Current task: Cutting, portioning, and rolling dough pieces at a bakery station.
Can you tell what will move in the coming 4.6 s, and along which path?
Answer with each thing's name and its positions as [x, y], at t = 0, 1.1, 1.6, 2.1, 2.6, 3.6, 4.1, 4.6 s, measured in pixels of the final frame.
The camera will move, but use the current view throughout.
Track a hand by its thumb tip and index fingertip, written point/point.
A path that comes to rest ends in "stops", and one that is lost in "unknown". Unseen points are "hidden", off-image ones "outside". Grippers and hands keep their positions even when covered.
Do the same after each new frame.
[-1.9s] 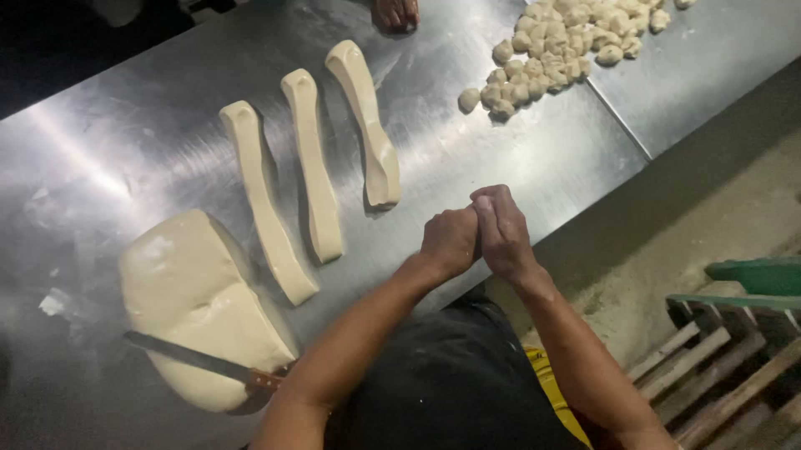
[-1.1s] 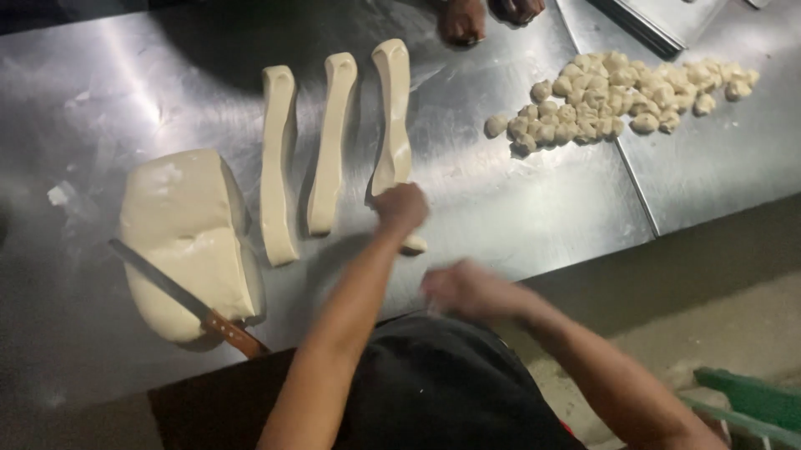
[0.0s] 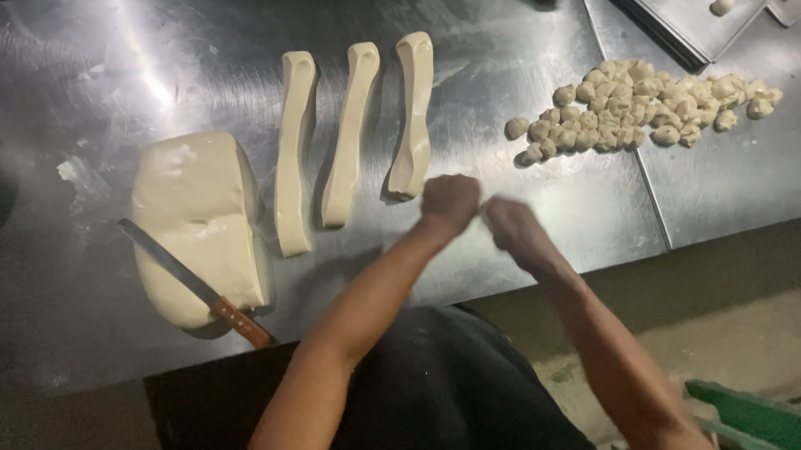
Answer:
short dough piece: [482, 210] hidden [483, 177] [495, 170] [508, 163] [493, 192] hidden hidden
left hand: [468, 198]/[464, 201] [429, 197]/[430, 197] [478, 199]/[476, 203] [455, 191]/[452, 191] [491, 180]/[481, 181] [481, 202]/[488, 165] [488, 221]/[484, 218] [474, 207]/[455, 205]
right hand: [484, 219]/[484, 236] [468, 261]/[467, 276] [503, 168]/[501, 158] [482, 236]/[490, 248] [524, 157]/[534, 142] [488, 197]/[494, 178] [507, 190]/[500, 206] [529, 204]/[520, 177]

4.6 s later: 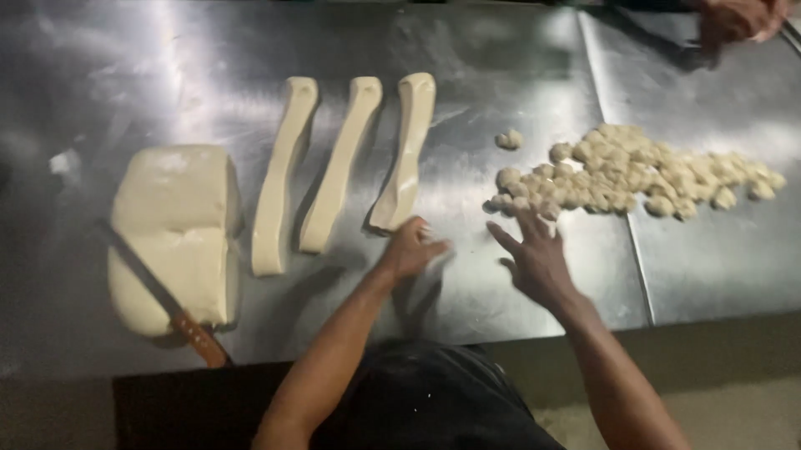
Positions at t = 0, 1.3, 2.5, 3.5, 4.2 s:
long dough strip: [408, 153] [408, 153] [408, 153] [424, 144] [516, 280]
small dough ball: [548, 210] [554, 234] stops
tiny dough scrap: [424, 234] hidden [246, 275] stops
left hand: [447, 244]/[430, 239] [234, 247]/[230, 241] [427, 173]/[421, 171] [410, 215]/[379, 194] [416, 305]/[412, 283]
right hand: [496, 252]/[489, 224] [460, 257]/[461, 231] [447, 191]/[422, 186] [468, 154]/[476, 135] [467, 284]/[456, 270]

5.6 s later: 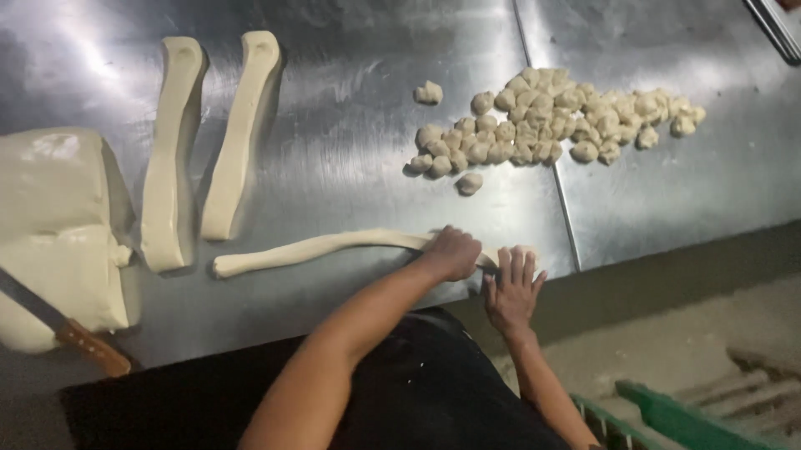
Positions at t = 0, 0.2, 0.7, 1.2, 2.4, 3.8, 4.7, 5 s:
long dough strip: [373, 236] [379, 238] [402, 255] [421, 221] [311, 236] [302, 256] [252, 247] [290, 247]
left hand: [474, 258]/[474, 249] [458, 258]/[442, 261] [395, 264]/[382, 258] [431, 234]/[430, 214] [453, 223]/[447, 217] [477, 197]/[470, 196] [452, 193]/[440, 197] [462, 179]/[457, 179]
right hand: [487, 275]/[505, 248] [509, 207]/[534, 178] [519, 270]/[540, 237] [520, 257]/[531, 238] [463, 189]/[466, 204] [496, 159]/[492, 171] [444, 166]/[439, 158] [484, 165]/[478, 176]

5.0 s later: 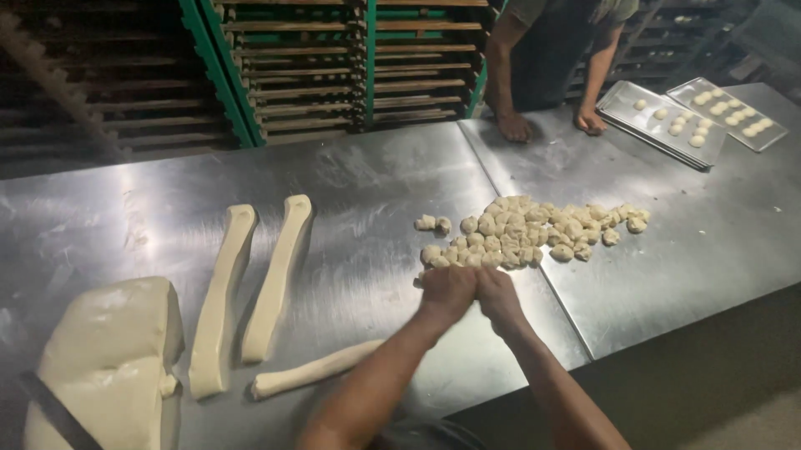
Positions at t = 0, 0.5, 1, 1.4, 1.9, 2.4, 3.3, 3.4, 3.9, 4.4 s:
long dough strip: [332, 364] [369, 365] [322, 367] [368, 342] [300, 358] [316, 364] [312, 375] [281, 381] [325, 341] [311, 372]
left hand: [469, 283]/[465, 284] [466, 287]/[460, 260] [455, 281]/[451, 282] [391, 299]/[402, 249] [439, 330]/[435, 333] [441, 297]/[432, 303] [426, 308]/[421, 307] [400, 296]/[401, 298] [378, 300]/[364, 260] [455, 303]/[449, 307]
right hand: [485, 267]/[482, 278] [470, 282]/[463, 272] [462, 256]/[459, 272] [396, 290]/[393, 262] [424, 302]/[427, 292] [444, 309]/[445, 324] [431, 276]/[432, 290] [416, 287]/[418, 310] [370, 296]/[366, 278] [460, 292]/[451, 303]

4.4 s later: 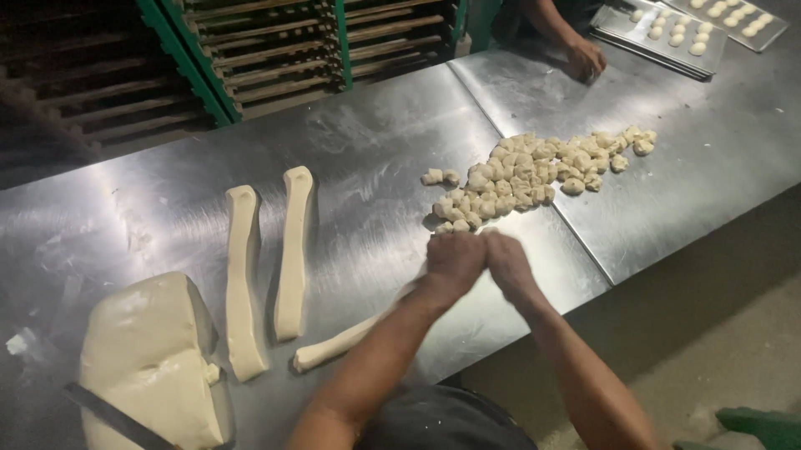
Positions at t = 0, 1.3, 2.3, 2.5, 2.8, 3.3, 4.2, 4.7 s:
long dough strip: [350, 337] [337, 338] [339, 341] [356, 343] [359, 343] [302, 359] [362, 337] [412, 332]
left hand: [479, 249]/[474, 253] [440, 263]/[431, 265] [432, 270]/[424, 231] [443, 280]/[431, 286] [440, 274]/[437, 275] [388, 292]/[390, 246] [456, 261]/[450, 259] [433, 259]/[424, 224]
right hand: [485, 237]/[476, 250] [442, 240]/[441, 230] [441, 263]/[436, 249] [446, 254]/[440, 245] [442, 246]/[437, 252] [396, 297]/[399, 283] [457, 228]/[457, 238] [441, 272]/[434, 259]

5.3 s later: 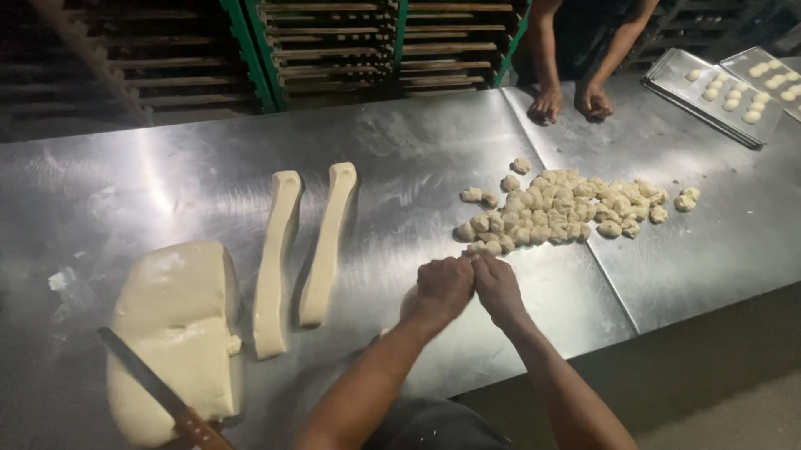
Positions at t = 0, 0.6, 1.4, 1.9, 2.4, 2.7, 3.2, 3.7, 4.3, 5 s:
long dough strip: [411, 304] [484, 261] [510, 325] [482, 305] [401, 313] [462, 261] hidden hidden [466, 276] [466, 321]
left hand: [465, 274]/[462, 278] [487, 274]/[475, 278] [510, 287]/[524, 244] [550, 277]/[543, 277] [420, 273]/[424, 239] [462, 274]/[459, 271] [535, 285]/[531, 285] [523, 251]/[522, 209] [521, 269]/[518, 270] [471, 325]/[469, 298]
right hand: [476, 257]/[466, 267] [506, 249]/[507, 241] [532, 284]/[534, 259] [554, 248]/[545, 252] [436, 271]/[433, 245] [488, 254]/[491, 243] [551, 262]/[546, 282] [521, 255]/[518, 244] [536, 245]/[531, 261] [560, 332]/[550, 300]

